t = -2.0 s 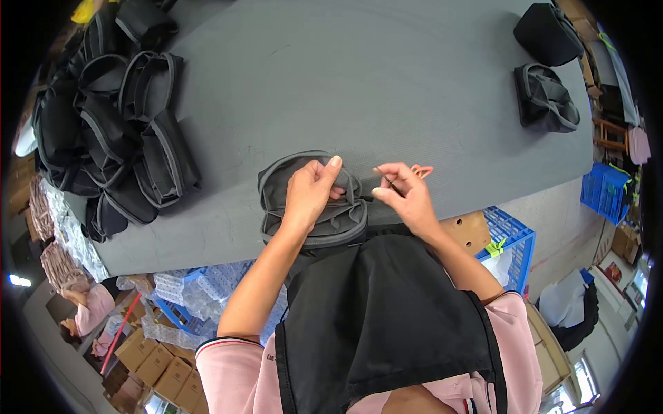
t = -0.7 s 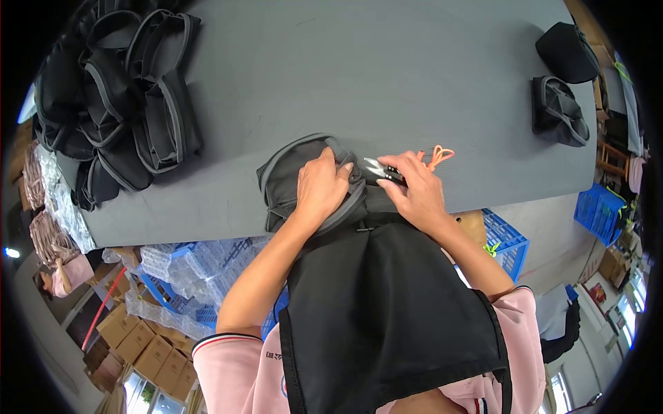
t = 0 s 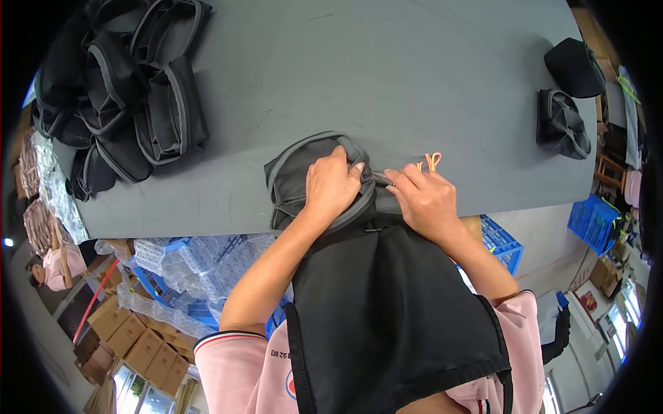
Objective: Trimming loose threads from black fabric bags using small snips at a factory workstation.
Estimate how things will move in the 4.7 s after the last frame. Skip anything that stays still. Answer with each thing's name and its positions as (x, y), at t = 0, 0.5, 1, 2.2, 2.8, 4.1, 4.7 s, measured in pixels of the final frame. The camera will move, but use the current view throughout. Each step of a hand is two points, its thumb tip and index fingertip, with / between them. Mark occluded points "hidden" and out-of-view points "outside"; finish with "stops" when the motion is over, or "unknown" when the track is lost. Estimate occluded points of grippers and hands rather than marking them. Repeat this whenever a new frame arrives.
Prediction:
black fabric bag with gray trim: (316, 182) (317, 183) (319, 187) (331, 175) (349, 193) stops
black thread snips with orange cord: (387, 182) (386, 185) (388, 185) (423, 163) (422, 179) (415, 213) (410, 213)
left hand: (358, 166)/(343, 166) (360, 166)/(344, 169) (362, 168)/(346, 171) (388, 182)/(375, 161) (395, 202)/(385, 178) (384, 168)/(368, 177) (381, 164)/(368, 174)
right hand: (398, 188)/(394, 178) (391, 192)/(391, 177) (397, 191)/(393, 181) (410, 164)/(419, 151) (418, 187)/(423, 169) (412, 220)/(417, 203) (410, 216)/(414, 205)

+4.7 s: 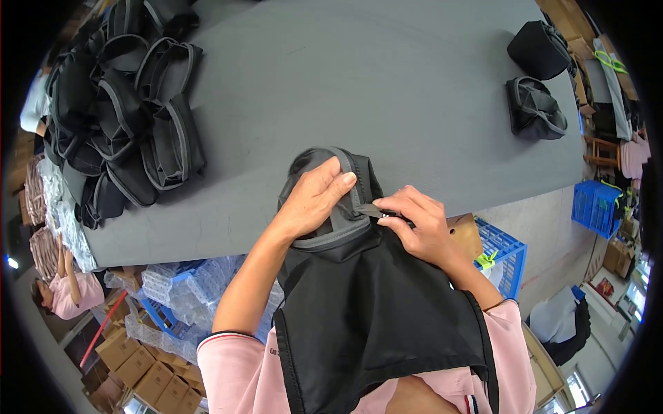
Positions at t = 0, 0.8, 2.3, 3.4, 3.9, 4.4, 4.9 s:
black fabric bag with gray trim: (330, 204) (244, 55) (270, 9) stops
black fabric bag with gray trim: (536, 108) (536, 108) (490, 93) (402, 148) (400, 151) stops
black thread snips with orange cord: (383, 214) (430, 184) hidden (469, 151) (474, 160) (471, 169) (475, 165)
left hand: (351, 174)/(343, 185) (231, 47)/(218, 64) (506, 124)/(489, 117) (440, 155)/(431, 165) stops
right hand: (385, 218)/(385, 205) (412, 180)/(415, 167) (504, 143)/(517, 122) (457, 154)/(455, 159) (473, 165)/(476, 152) (469, 162)/(462, 163) (471, 168)/(471, 161)

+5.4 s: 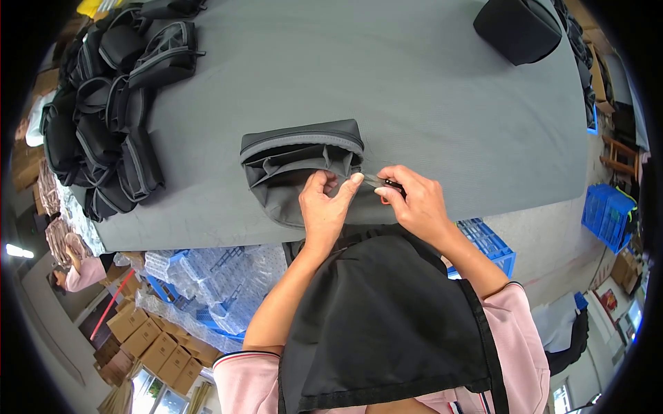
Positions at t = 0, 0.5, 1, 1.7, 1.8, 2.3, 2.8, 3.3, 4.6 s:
black fabric bag with gray trim: (300, 171) (300, 171) (301, 171) (300, 161) (303, 160) (301, 161) (305, 155) (333, 182) (325, 196)
black thread snips with orange cord: (386, 183) (379, 184) (384, 172) (392, 185) (382, 187) (376, 192) (371, 159) (398, 169) (386, 201)
right hand: (380, 188)/(385, 178) (379, 189)/(382, 178) (367, 182)/(370, 173) (382, 191)/(391, 169) (373, 197)/(378, 176) (375, 197)/(376, 181) (358, 168)/(356, 161) (379, 171)/(383, 162) (382, 212)/(376, 193)

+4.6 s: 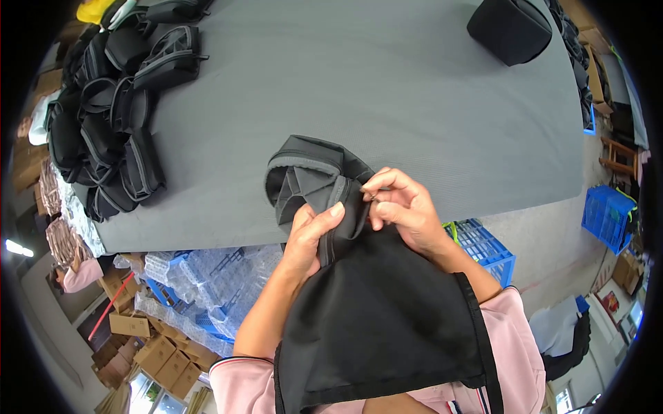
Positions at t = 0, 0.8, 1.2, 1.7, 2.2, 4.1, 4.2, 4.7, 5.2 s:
black fabric bag with gray trim: (319, 194) (318, 195) (320, 195) (321, 195) (310, 180) (309, 181) (308, 179) (304, 169) (308, 161)
black thread snips with orange cord: (379, 198) (388, 201) (380, 204) (374, 203) (368, 189) (381, 179) (388, 180) (378, 173) (387, 140)
left hand: (344, 202)/(350, 214) (339, 217)/(352, 200) (342, 218)/(354, 201) (345, 217)/(356, 202) (255, 147)/(282, 136) (349, 151)/(334, 149) (346, 148)/(334, 155) (337, 172)/(330, 166) (346, 152)/(331, 149)
right hand: (375, 208)/(369, 190) (380, 209)/(380, 192) (375, 213)/(374, 194) (377, 208)/(376, 193) (349, 197)/(361, 172) (377, 188)/(379, 172) (371, 186)/(377, 171) (360, 172)/(364, 162) (365, 155)/(363, 145)

